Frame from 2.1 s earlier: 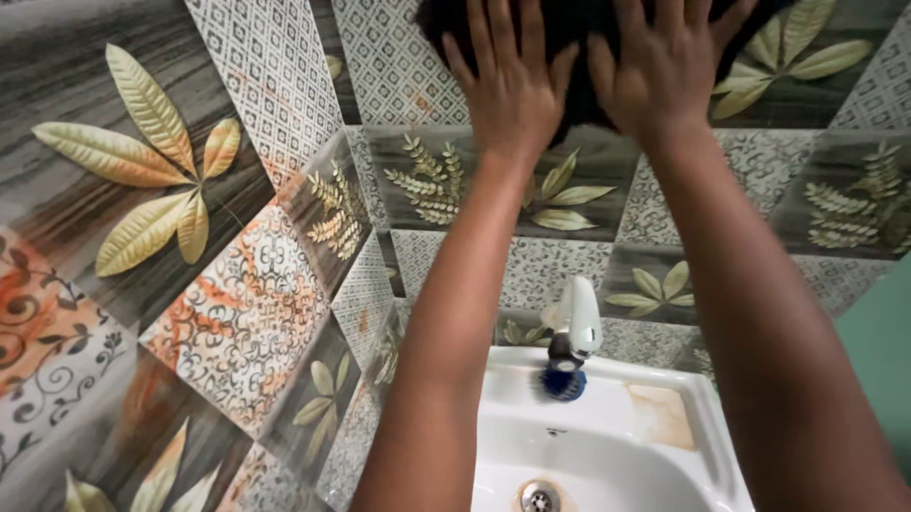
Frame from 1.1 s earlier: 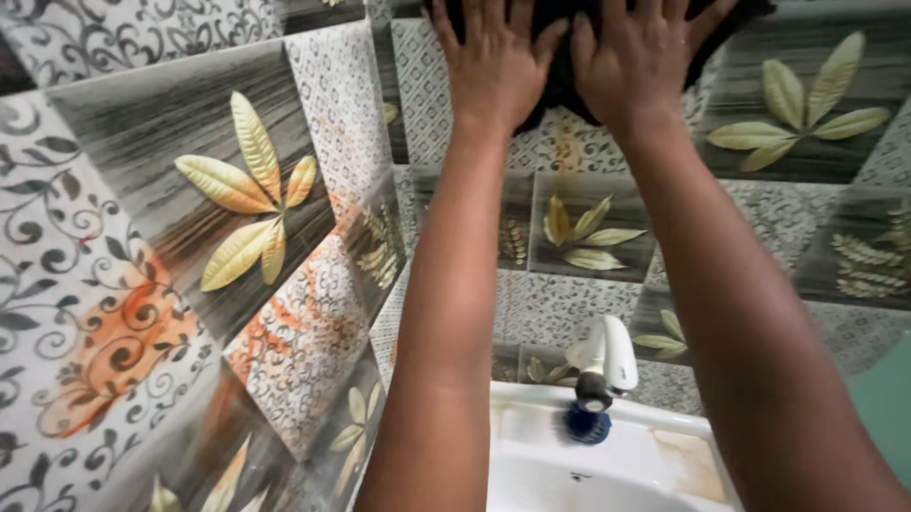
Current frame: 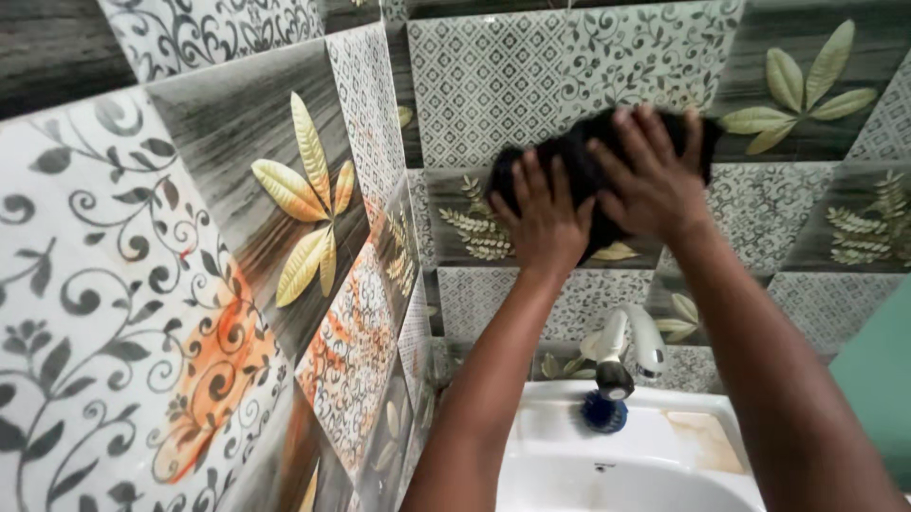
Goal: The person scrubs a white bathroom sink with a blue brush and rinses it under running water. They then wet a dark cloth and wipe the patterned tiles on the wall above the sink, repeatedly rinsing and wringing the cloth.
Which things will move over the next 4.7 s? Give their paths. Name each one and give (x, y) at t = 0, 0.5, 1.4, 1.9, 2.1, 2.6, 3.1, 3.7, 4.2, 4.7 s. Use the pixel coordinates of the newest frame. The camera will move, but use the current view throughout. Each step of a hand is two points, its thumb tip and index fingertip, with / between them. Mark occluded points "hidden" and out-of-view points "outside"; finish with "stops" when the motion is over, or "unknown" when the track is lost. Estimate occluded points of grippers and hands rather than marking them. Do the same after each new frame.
black cloth: (595, 174) (647, 166) (734, 312) (836, 254) (800, 282) (783, 408) outside (860, 383) (837, 491) outside
left hand: (590, 198)/(553, 158) (636, 189)/(615, 142) (703, 278)/(698, 277) (818, 204)/(819, 197) (780, 255)/(776, 258) (750, 353)/(741, 345) outside (843, 392)/(884, 365) (805, 508)/(819, 471) outside
right hand: (598, 189)/(595, 141) (650, 181)/(670, 132) (772, 301)/(755, 272) (831, 217)/(834, 191) (789, 271)/(788, 253) (807, 384)/(782, 365) outside (836, 397)/(842, 366) (874, 501)/(833, 471) outside

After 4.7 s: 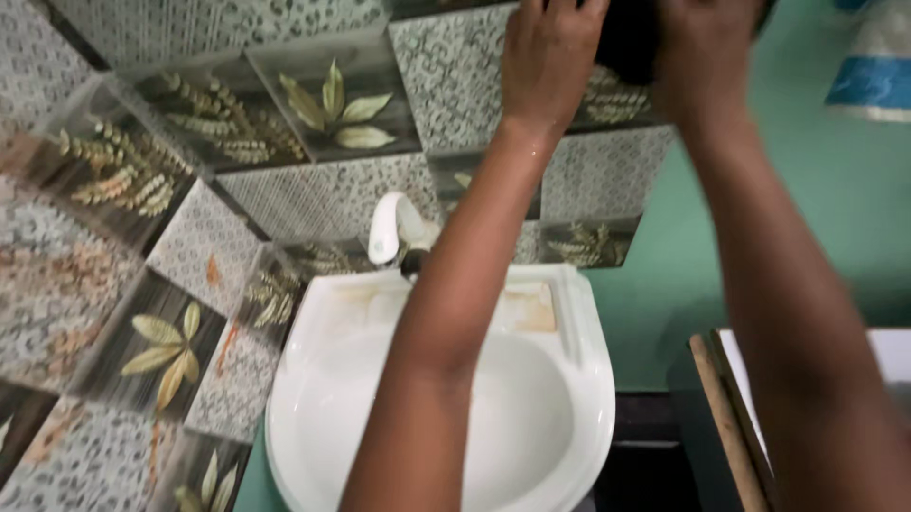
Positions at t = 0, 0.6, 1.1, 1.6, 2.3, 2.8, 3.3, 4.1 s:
black cloth: (631, 31) (606, 239) (463, 276) (63, 55) (252, 234) (307, 279) (324, 333) (94, 209)
left hand: (577, 4)/outside (568, 247)/(587, 224) (427, 276)/(436, 259) (63, 97)/(2, 40) (232, 257)/(219, 228) (287, 300)/(283, 277) (309, 357)/(315, 334) (132, 221)/(74, 199)
right hand: (660, 32)/outside (604, 257)/(611, 225) (473, 238)/(457, 220) (40, 66)/outside (254, 240)/(254, 209) (311, 287)/(314, 262) (331, 350)/(328, 322) (107, 200)/(78, 179)

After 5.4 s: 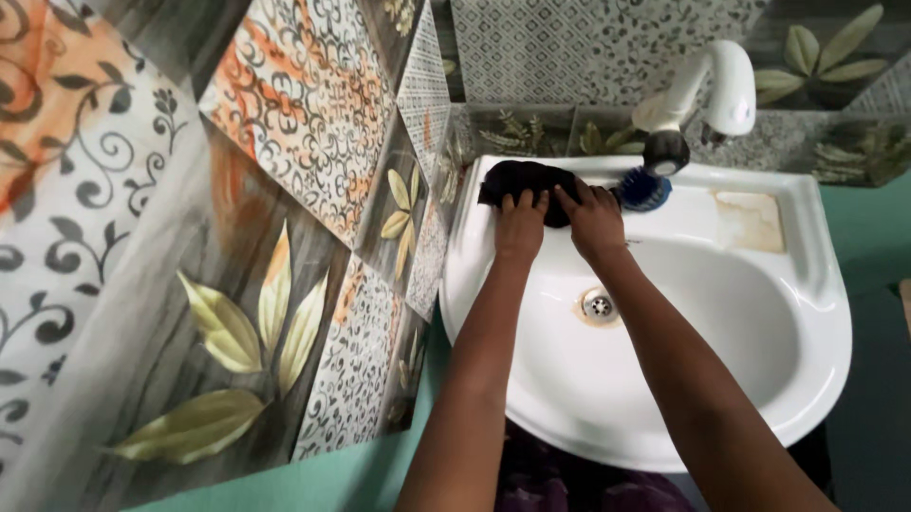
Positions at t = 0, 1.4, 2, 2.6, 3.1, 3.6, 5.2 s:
black cloth: (538, 186) (708, 130) outside (645, 149) (515, 213) (3, 132) (189, 250)
left hand: (536, 215)/(545, 194) (722, 85)/(720, 77) outside (615, 116)/(617, 86) (484, 242)/(422, 179) unknown
right hand: (579, 213)/(557, 188) (748, 113)/(745, 72) outside outside (526, 150)/(497, 93) (60, 219)/outside (267, 315)/(204, 228)

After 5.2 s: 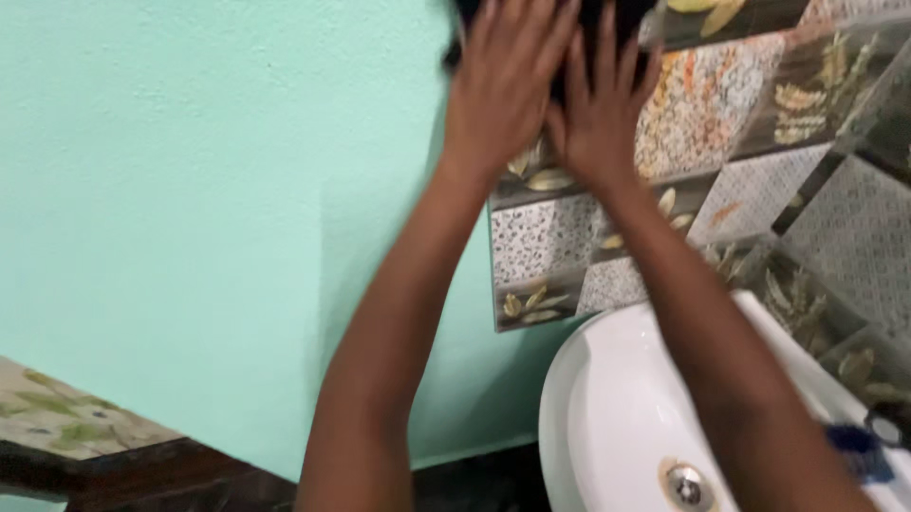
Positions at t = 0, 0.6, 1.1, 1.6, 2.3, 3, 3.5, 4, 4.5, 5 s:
black cloth: (562, 36) (522, 294) (543, 288) outside outside hidden hidden hidden outside outside
right hand: (544, 97)/(576, 32) (531, 321)/(529, 299) (563, 298)/(545, 279) outside outside unknown

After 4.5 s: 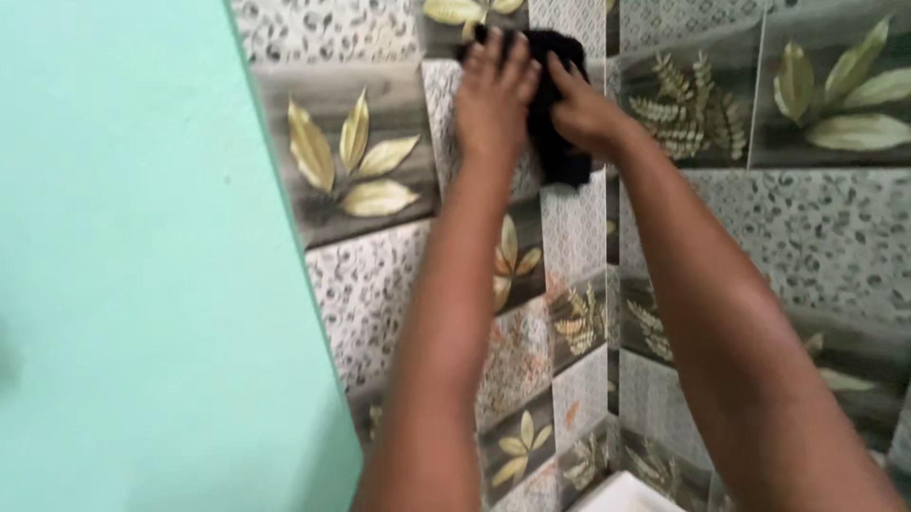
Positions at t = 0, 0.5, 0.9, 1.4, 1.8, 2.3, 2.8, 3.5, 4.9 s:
black cloth: (544, 92) (446, 133) (563, 137) (597, 205) (554, 239) (473, 292) (513, 345) (603, 346) outside
left hand: (526, 104)/(537, 59) (448, 179)/(437, 116) (543, 177)/(558, 123) (581, 245)/(598, 201) (538, 280)/(555, 227) (456, 352)/(471, 294) (495, 418)/(504, 363) (590, 394)/(601, 352) outside
right hand: (553, 119)/(552, 53) (474, 167)/(478, 110) (580, 171)/(593, 124) (598, 243)/(620, 196) (560, 272)/(583, 222) (492, 335)/(506, 276) (525, 382)/(532, 327) (607, 379)/(621, 340) outside

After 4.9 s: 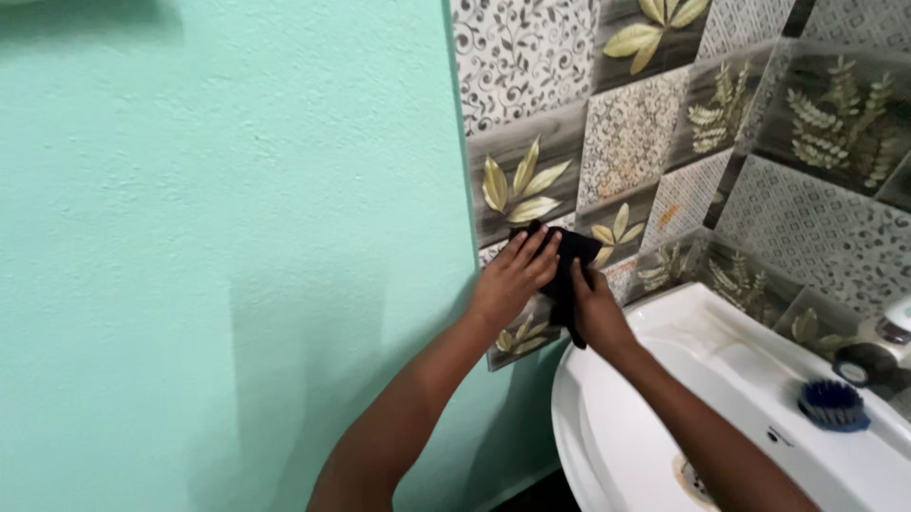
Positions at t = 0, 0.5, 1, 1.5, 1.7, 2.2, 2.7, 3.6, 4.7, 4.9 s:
black cloth: (564, 263) (534, 61) (560, 273) (594, 298) (671, 176) (640, 211) (625, 271) (667, 268) (657, 304) (665, 311)
left hand: (533, 281)/(556, 253) (591, 99)/(604, 50) (547, 303)/(561, 271) (563, 294)/(583, 275) (630, 161)/(656, 123) (623, 246)/(658, 208) (622, 290)/(640, 266) (657, 288)/(672, 267) (632, 345)/(649, 323) (646, 358)/(652, 329)
right hand: (580, 293)/(576, 256) (609, 104)/(638, 51) (560, 303)/(569, 267) (627, 291)/(612, 274) (712, 159)/(698, 136) (628, 234)/(666, 204) (632, 284)/(646, 264) (625, 309)/(653, 279) (677, 333)/(686, 307) (633, 329)/(669, 308)

